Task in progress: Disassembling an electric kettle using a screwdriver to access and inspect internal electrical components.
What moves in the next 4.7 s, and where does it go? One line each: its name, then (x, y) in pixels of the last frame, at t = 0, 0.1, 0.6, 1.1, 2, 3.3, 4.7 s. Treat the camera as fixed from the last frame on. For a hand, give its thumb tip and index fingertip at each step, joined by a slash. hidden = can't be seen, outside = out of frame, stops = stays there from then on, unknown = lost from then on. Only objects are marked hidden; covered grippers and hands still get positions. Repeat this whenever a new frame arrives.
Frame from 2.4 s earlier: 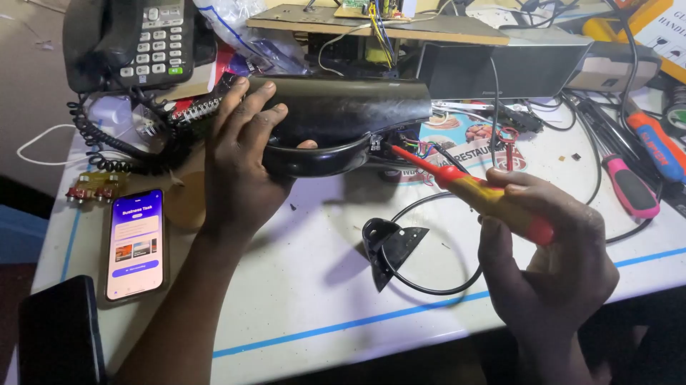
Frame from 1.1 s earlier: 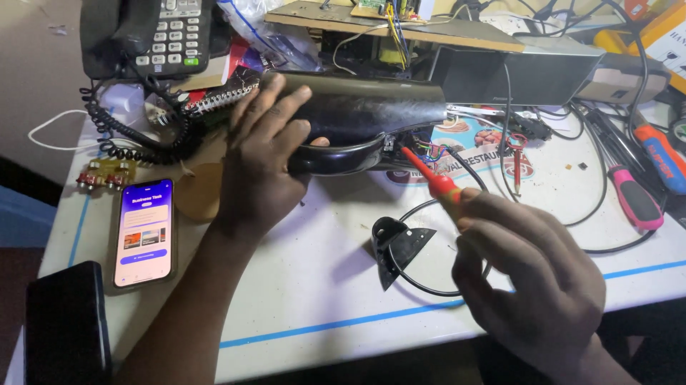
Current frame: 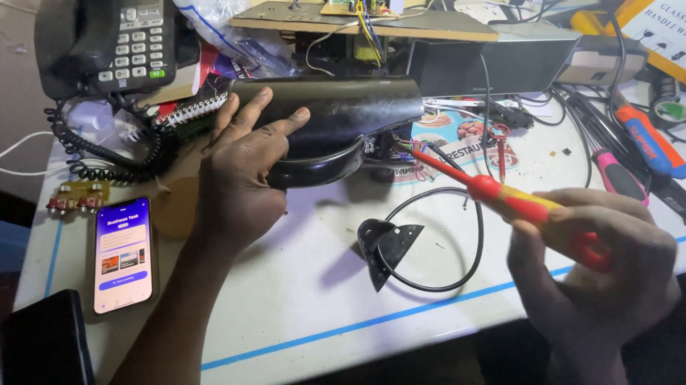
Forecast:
red and yellow screwdriver: (512, 203) (518, 218) (489, 204) (483, 206) (468, 207) (520, 216) (472, 182)
left hand: (264, 185)/(285, 168) (262, 182)/(276, 173) (258, 178)/(290, 143) (257, 177)/(264, 164) (257, 177)/(265, 169) (268, 176)/(290, 161) (267, 186)/(278, 179)
right hand: (518, 218)/(577, 217) (536, 239)/(584, 241) (503, 222)/(541, 228) (490, 229)/(523, 235) (478, 236)/(497, 230) (533, 226)/(580, 226) (475, 207)/(497, 208)

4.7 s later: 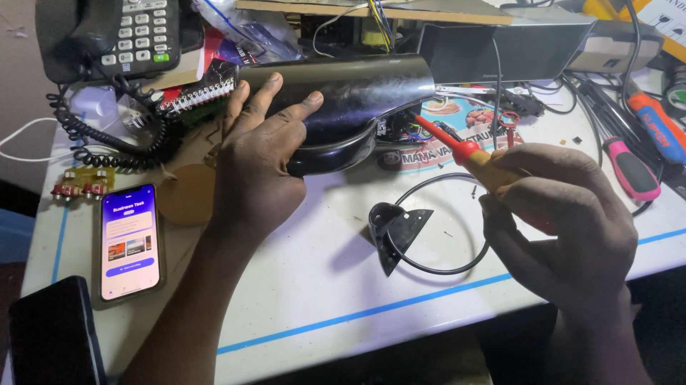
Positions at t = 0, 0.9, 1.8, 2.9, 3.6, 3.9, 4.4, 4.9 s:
red and yellow screwdriver: (487, 168) (518, 126) (486, 151) (618, 161) (521, 157) stops
left hand: (274, 172)/(286, 165) (275, 172)/(294, 158) (269, 171)/(292, 160) (268, 170)/(279, 163) (247, 160)/(280, 104) (283, 117)/(247, 70) (287, 116)/(252, 71) (289, 114)/(254, 69)
right hand: (489, 194)/(513, 193) (530, 129)/(585, 116) (491, 169)/(516, 161) (633, 160)/(653, 147) (510, 148)/(502, 134) (427, 107)/(431, 99) (420, 126)/(429, 124) (421, 139)/(413, 107)

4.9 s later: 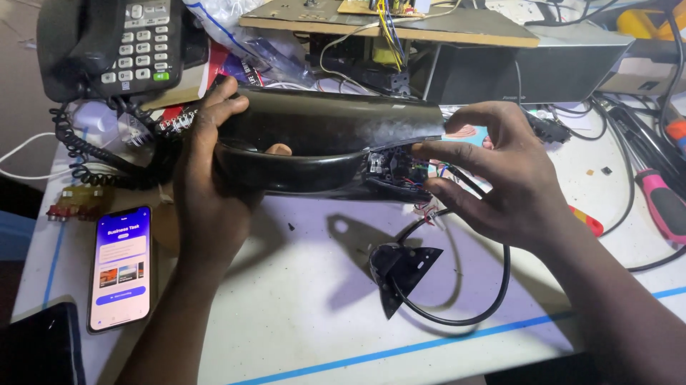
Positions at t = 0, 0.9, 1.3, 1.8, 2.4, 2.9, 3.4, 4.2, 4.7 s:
black electric kettle: (325, 141) (317, 146) (320, 147) (318, 148) (316, 147) (320, 145) (321, 145) (327, 151) (350, 184)
left hand: (283, 151)/(246, 104) (281, 153)/(246, 109) (282, 153)/(247, 109) (282, 151)/(245, 111) (279, 152)/(244, 110) (282, 153)/(247, 109) (285, 152)/(246, 108) (286, 161)/(251, 120) (345, 244)/(311, 167)
right hand: (430, 181)/(422, 145) (403, 191)/(391, 168) (404, 188)/(383, 171) (402, 191)/(384, 164) (401, 191)/(388, 169) (403, 189)/(397, 158) (402, 185)/(384, 166) (410, 199)/(413, 155) (463, 142)/(444, 127)

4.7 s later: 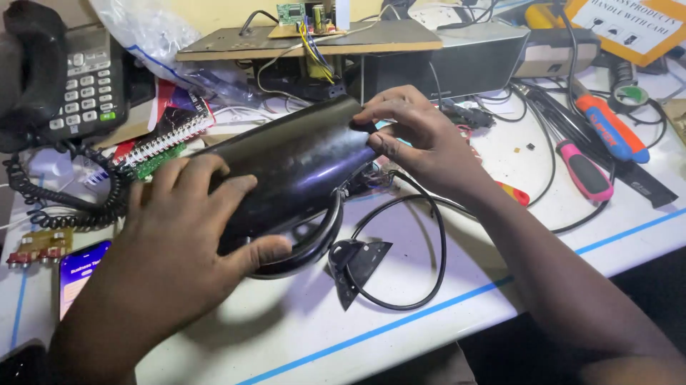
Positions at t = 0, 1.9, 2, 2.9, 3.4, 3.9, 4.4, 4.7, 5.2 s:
black electric kettle: (281, 187) (277, 185) (278, 186) (274, 177) (275, 179) (272, 179) (272, 173) stops
red and yellow screwdriver: (502, 189) (502, 189) (468, 183) (485, 188) (462, 178) (443, 175) (427, 173) (429, 159) (429, 161)
left hand: (284, 241)/(249, 178) (305, 135)/(288, 113) (307, 142)/(289, 117) (302, 136)/(286, 120) (304, 136)/(285, 114) (305, 135)/(284, 114) (302, 136)/(282, 102) stops
right hand: (368, 137)/(356, 127) (459, 46)/(431, 36) (459, 167)/(452, 147) (489, 206)/(543, 191) (467, 190)/(502, 176) (437, 185)/(483, 171) (443, 201)/(416, 210) (433, 185)/(422, 177) (430, 197)/(414, 187)

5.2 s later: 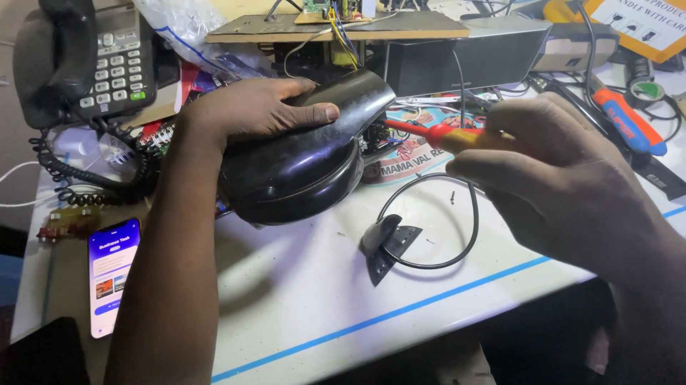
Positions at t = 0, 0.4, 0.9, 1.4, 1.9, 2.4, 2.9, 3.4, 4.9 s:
red and yellow screwdriver: (463, 139) (463, 142) (466, 132) (459, 137) (467, 135) (483, 121) (491, 124) (491, 97) (522, 81)
left hand: (338, 108)/(312, 85) (336, 106)/(310, 85) (335, 103)/(319, 104) (335, 102)/(318, 105) (335, 102)/(317, 113) (334, 102)/(315, 95) (331, 106)/(324, 98) (327, 98)/(323, 96) (328, 98)/(322, 93)
right hand: (468, 171)/(454, 160) (502, 155)/(465, 159) (479, 153)/(478, 109) (469, 158)/(451, 153) (481, 143)/(483, 116) (429, 127)/(476, 91) (413, 129)/(426, 117) (415, 121)/(434, 103) (457, 120)/(469, 71)

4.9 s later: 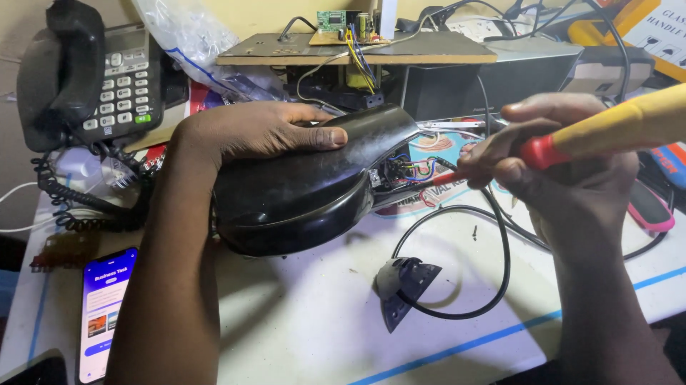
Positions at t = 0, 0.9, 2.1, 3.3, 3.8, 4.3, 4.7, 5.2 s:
red and yellow screwdriver: (584, 137) (517, 245) (514, 242) (506, 237) (491, 235) (520, 224) (510, 222) (503, 232)
left hand: (344, 135)/(336, 122) (344, 134)/(338, 129) (343, 135)/(338, 132) (340, 137)/(340, 138) (339, 142)/(336, 129) (340, 142)/(336, 135) (339, 137)/(335, 141) (342, 140)/(335, 134)
right hand: (494, 168)/(508, 113) (449, 231)/(449, 226) (458, 232)/(467, 199) (514, 257)/(575, 239) (510, 295)/(515, 245) (541, 246)/(545, 202) (524, 249)/(536, 206) (542, 267)/(492, 260)

